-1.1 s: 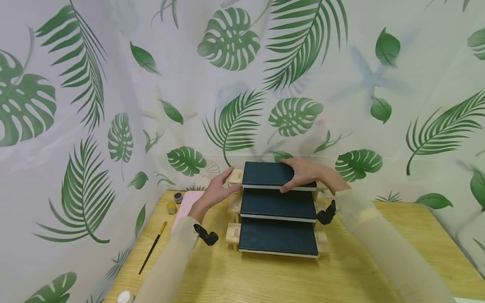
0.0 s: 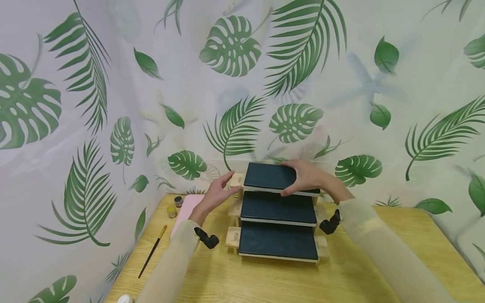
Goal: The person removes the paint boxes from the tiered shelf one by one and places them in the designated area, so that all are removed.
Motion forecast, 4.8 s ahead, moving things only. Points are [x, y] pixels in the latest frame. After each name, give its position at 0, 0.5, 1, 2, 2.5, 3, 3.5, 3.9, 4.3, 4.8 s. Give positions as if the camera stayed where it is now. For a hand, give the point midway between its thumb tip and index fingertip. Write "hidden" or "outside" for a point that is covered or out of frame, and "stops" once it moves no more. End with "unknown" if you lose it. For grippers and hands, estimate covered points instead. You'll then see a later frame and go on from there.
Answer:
dark blue flat paint box with wooden edge: [282, 178] [296, 175] [320, 180] [394, 212] [419, 233] [432, 240] [432, 241] [433, 241] [438, 245] [438, 245]
right hand: [284, 176] [300, 171] [321, 177] [389, 204] [412, 227] [421, 237] [421, 237] [410, 221] [374, 210] [326, 211]

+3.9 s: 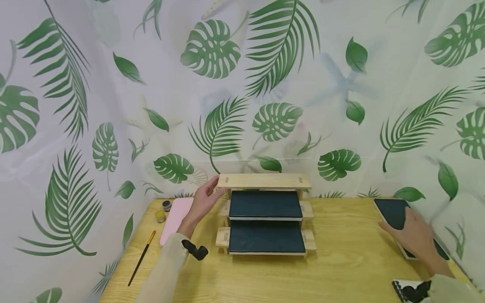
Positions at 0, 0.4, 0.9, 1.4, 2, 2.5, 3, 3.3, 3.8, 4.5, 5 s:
dark blue flat paint box with wooden edge: [265, 205] [265, 205] [265, 205] [265, 205] [265, 205] [265, 204] [266, 206] [268, 210] [286, 209] [352, 206] [370, 211]
left hand: [231, 179] [230, 184] [231, 197] stops
right hand: [389, 210] [355, 201] [310, 205] [281, 206] [272, 201] [269, 199] [269, 202] [269, 205] [287, 205] [346, 201] [368, 206]

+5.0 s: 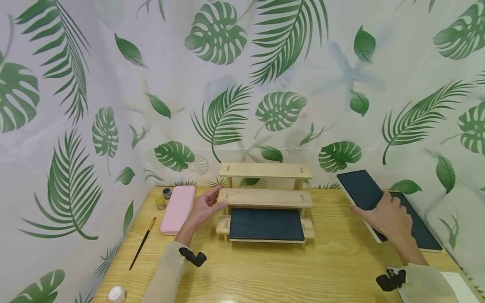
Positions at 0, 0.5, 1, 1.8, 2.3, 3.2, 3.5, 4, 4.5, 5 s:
dark blue flat paint box with wooden edge: [369, 203] [368, 214] stops
dark blue flat paint box with wooden edge: [267, 225] [267, 225] [267, 225] [267, 225] [267, 225] [267, 225] [266, 225] [266, 226] [268, 228] [281, 228]
left hand: [233, 190] [233, 190] [233, 190] [233, 190] [232, 190] [230, 204] [231, 214] stops
right hand: [366, 198] [363, 208] [362, 209] [352, 200] [329, 202] [285, 217] [276, 217] [271, 219] [272, 221] [286, 221]

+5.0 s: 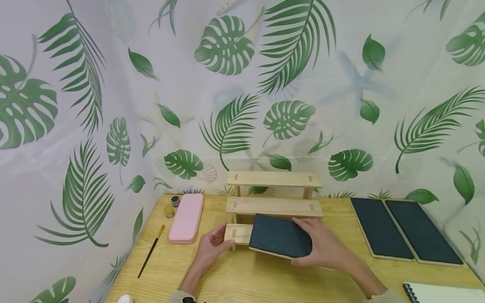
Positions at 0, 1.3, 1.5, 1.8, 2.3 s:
dark blue flat paint box with wooden edge: [290, 237] [375, 225] [367, 226] [349, 228] [343, 228]
right hand: [295, 231] [375, 218] [364, 217] [346, 218] [340, 219]

